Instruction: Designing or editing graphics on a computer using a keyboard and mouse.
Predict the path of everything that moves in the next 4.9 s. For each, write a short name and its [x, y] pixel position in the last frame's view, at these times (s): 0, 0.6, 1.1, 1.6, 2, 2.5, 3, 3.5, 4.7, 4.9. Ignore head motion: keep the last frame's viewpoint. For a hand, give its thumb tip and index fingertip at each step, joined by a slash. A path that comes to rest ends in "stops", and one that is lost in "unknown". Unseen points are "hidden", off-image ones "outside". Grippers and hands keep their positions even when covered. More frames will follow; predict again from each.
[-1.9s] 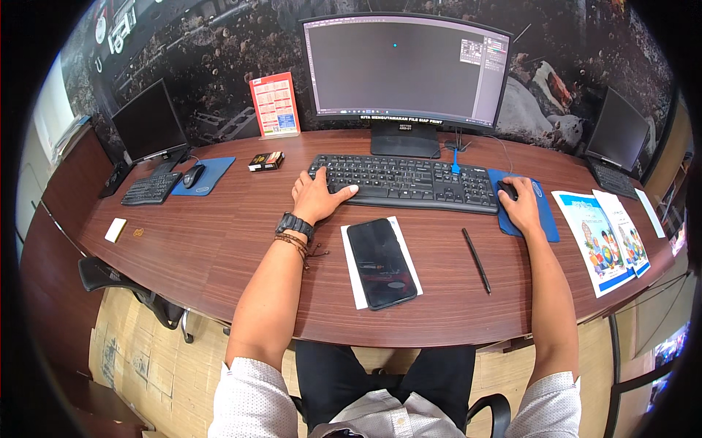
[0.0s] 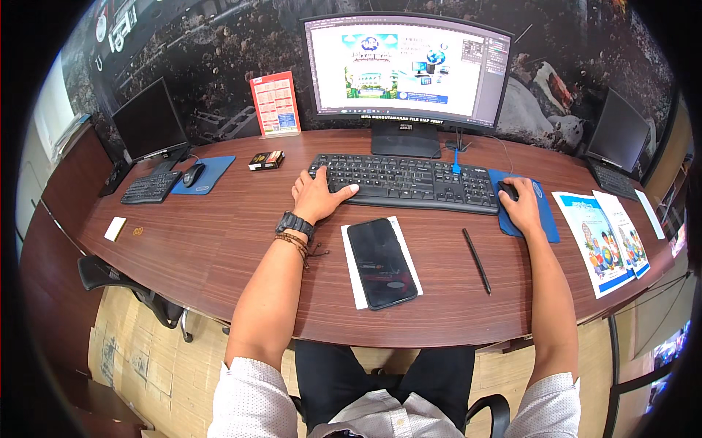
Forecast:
left hand: [356, 190]/[322, 169] [356, 176]/[332, 170] [327, 183]/[330, 168] [332, 179]/[328, 167] [325, 185]/[328, 166] [325, 189]/[331, 166] [344, 179]/[324, 162] [350, 182]/[322, 165] unknown

